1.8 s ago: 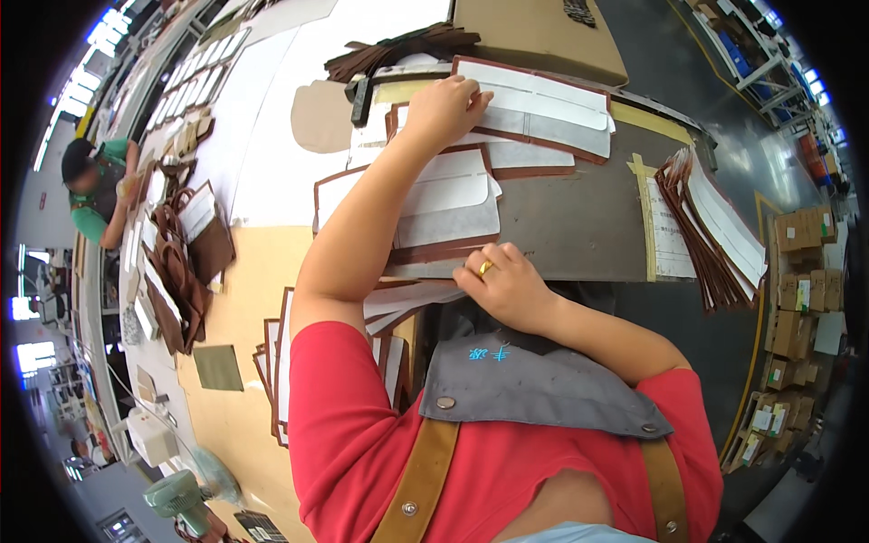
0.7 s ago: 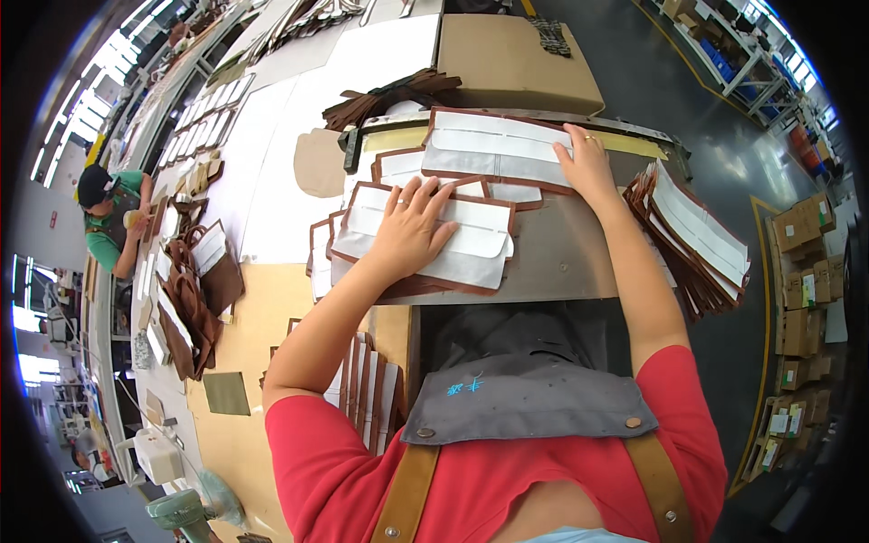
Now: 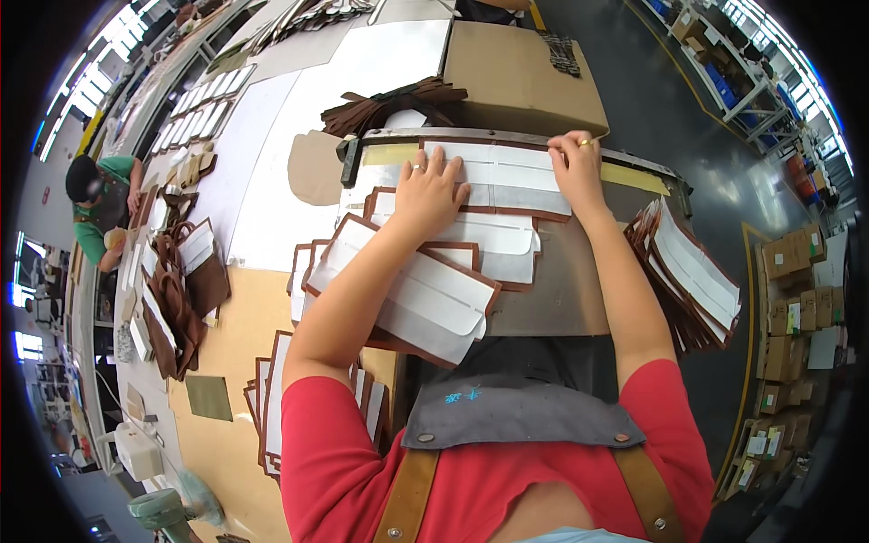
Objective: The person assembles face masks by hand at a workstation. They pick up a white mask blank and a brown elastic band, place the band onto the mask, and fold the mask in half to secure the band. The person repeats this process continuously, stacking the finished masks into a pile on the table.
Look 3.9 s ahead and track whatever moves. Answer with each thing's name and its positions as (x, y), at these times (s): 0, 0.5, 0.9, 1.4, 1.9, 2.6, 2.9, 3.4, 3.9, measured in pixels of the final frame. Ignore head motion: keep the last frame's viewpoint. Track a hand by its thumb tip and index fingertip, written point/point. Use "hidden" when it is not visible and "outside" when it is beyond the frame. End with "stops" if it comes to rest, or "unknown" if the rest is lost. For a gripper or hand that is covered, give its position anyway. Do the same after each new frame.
white mask blank with brown edging: (494, 178) (486, 178) (489, 178) (486, 182) (484, 187) (497, 201) (497, 193) (502, 101) (490, 179)
left hand: (463, 185)/(454, 158) (462, 188)/(452, 159) (458, 191)/(451, 162) (454, 193)/(450, 164) (437, 173)/(427, 145) (440, 170)/(424, 143) (447, 158)/(437, 133) (428, 137)/(408, 103) (459, 187)/(458, 169)
right hand: (552, 150)/(553, 141) (540, 183)/(541, 159) (539, 193)/(538, 169) (536, 198)/(536, 172) (519, 175)/(515, 157) (505, 176)/(511, 165) (497, 151)/(496, 150) (561, 40)/(553, 39) (582, 197)/(586, 213)

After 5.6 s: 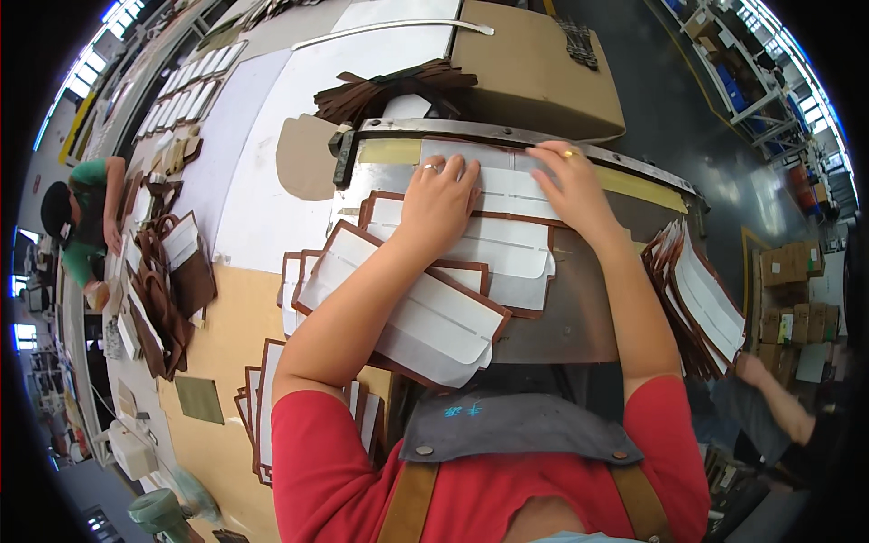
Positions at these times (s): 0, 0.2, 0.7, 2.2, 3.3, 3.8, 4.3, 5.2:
white mask blank with brown edging: (498, 183) (503, 179) (485, 182) (711, 295) stops
white mask blank with brown edging: (470, 247) (470, 247) (470, 247) (485, 219) (495, 184) (504, 185) (505, 191) (495, 192)
left hand: (473, 191)/(473, 164) (468, 191)/(469, 162) (459, 172)/(436, 142) (482, 209)/(481, 172) (459, 186)/(451, 153) (464, 185)/(456, 150) (461, 189)/(458, 160) (447, 177)/(439, 150)
right hand: (537, 174)/(535, 152) (478, 157)/(468, 138) (511, 161)/(513, 154) (561, 199)/(565, 184) (559, 187)/(559, 169) (559, 192)/(565, 169) (559, 199)/(561, 176) (473, 165)/(465, 149)

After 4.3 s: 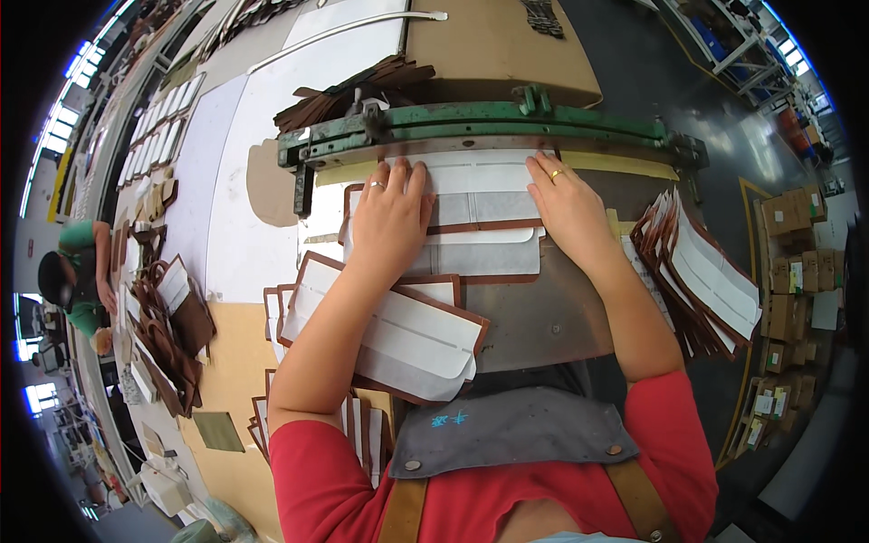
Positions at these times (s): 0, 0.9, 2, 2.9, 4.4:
left hand: (427, 194)/(419, 163) (412, 181)/(399, 155) (410, 158)/(386, 120) (435, 206)/(430, 176) (442, 194)/(428, 159)
right hand: (534, 186)/(533, 161) (437, 165)/(425, 150) (446, 142)/(451, 137) (525, 178)/(519, 162) (520, 187)/(514, 157)

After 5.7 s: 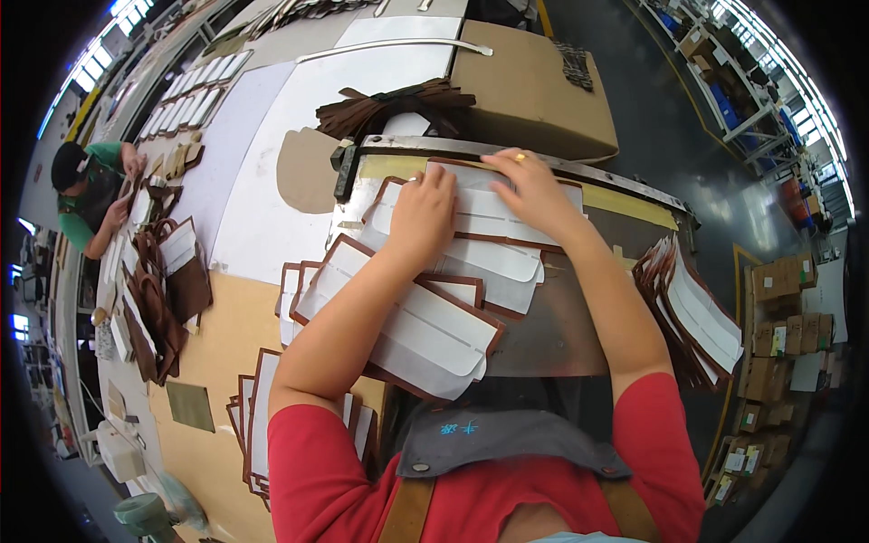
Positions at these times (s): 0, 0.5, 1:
left hand: (453, 207)/(452, 179) (447, 195)/(444, 168) (446, 191)/(444, 167)
right hand: (498, 184)/(491, 163) (501, 185)/(496, 177) (574, 198)/(574, 187)

